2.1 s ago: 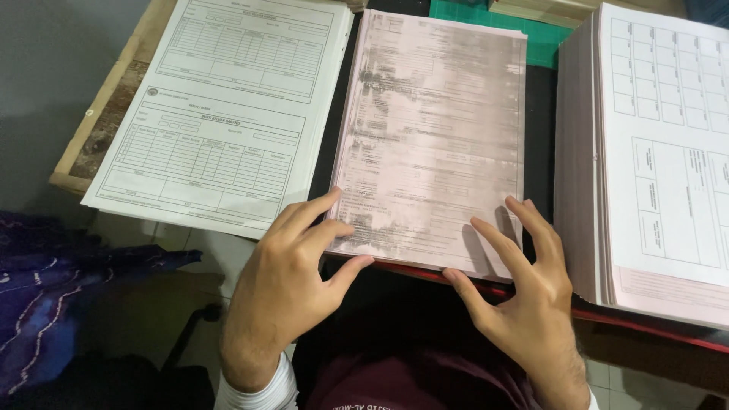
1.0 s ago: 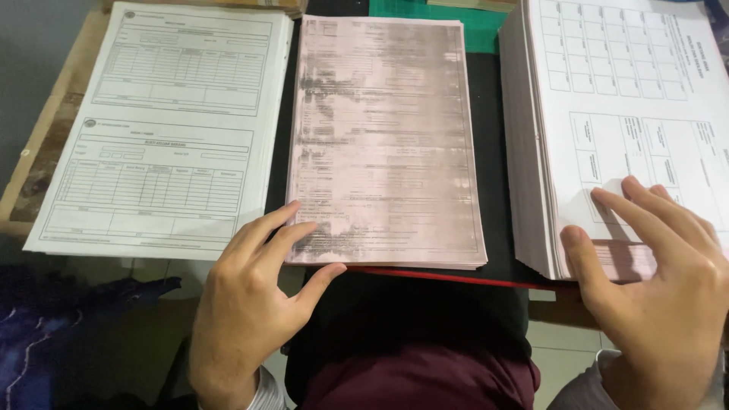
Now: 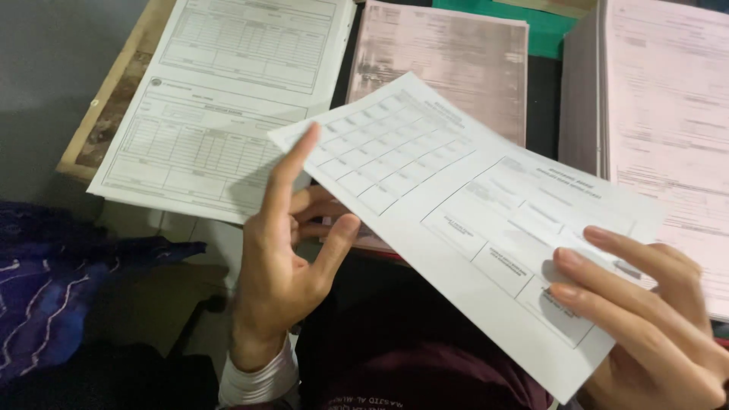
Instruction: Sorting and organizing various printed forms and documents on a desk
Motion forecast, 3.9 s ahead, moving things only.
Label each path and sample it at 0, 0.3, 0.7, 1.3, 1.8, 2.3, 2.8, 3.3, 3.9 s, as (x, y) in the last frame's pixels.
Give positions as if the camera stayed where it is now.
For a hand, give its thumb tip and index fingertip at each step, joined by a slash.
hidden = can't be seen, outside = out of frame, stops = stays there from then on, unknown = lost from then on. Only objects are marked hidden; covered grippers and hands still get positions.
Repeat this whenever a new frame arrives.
white sheet with printed grid: (473, 211) (349, 200) (221, 150) (202, 121) (250, 109) (183, 141) (225, 106) (231, 100) (238, 87)
left hand: (355, 217)/(308, 129) (287, 202)/(264, 172) (161, 180)/(52, 155) (195, 215)/(166, 179) (190, 231)/(192, 213) (116, 223)/(123, 227) (274, 216)/(264, 200) (282, 213)/(269, 187) (279, 214)/(242, 164)
right hand: (550, 306)/(553, 292) (546, 267)/(506, 276) (424, 263)/(421, 235) (411, 251)/(413, 237) (413, 247)/(416, 235) (414, 246)/(419, 234) stops

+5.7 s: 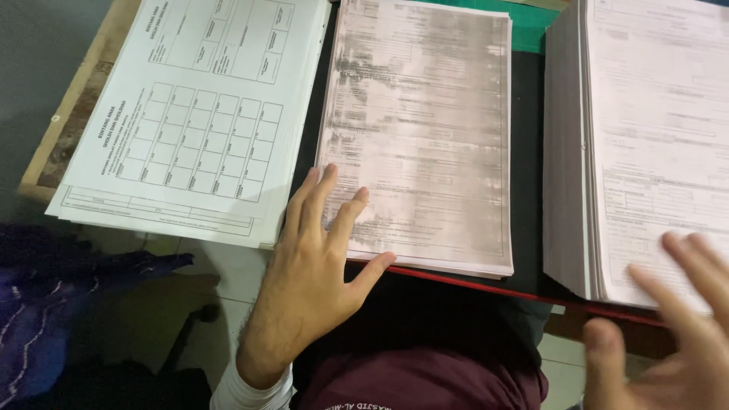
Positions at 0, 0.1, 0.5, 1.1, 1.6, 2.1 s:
clean pink printed form: (666, 142) (666, 142) (710, 159) (611, 154) (429, 130) (417, 125)
left hand: (394, 257)/(364, 192) (393, 256)/(365, 192) (395, 258)/(368, 192) (377, 252)/(351, 167) (353, 262)/(361, 174) (378, 256)/(351, 189)

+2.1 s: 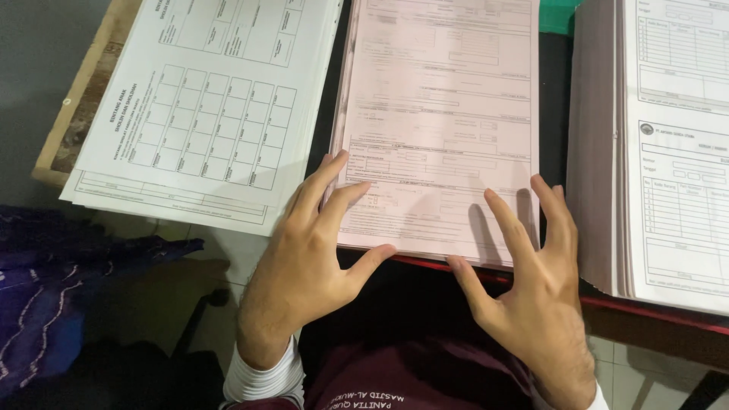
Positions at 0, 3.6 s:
clean pink printed form: (441, 116) (431, 128)
left hand: (395, 253)/(368, 182) (474, 63)/(486, 10)
right hand: (452, 261)/(486, 195) (436, 270)/(475, 214)

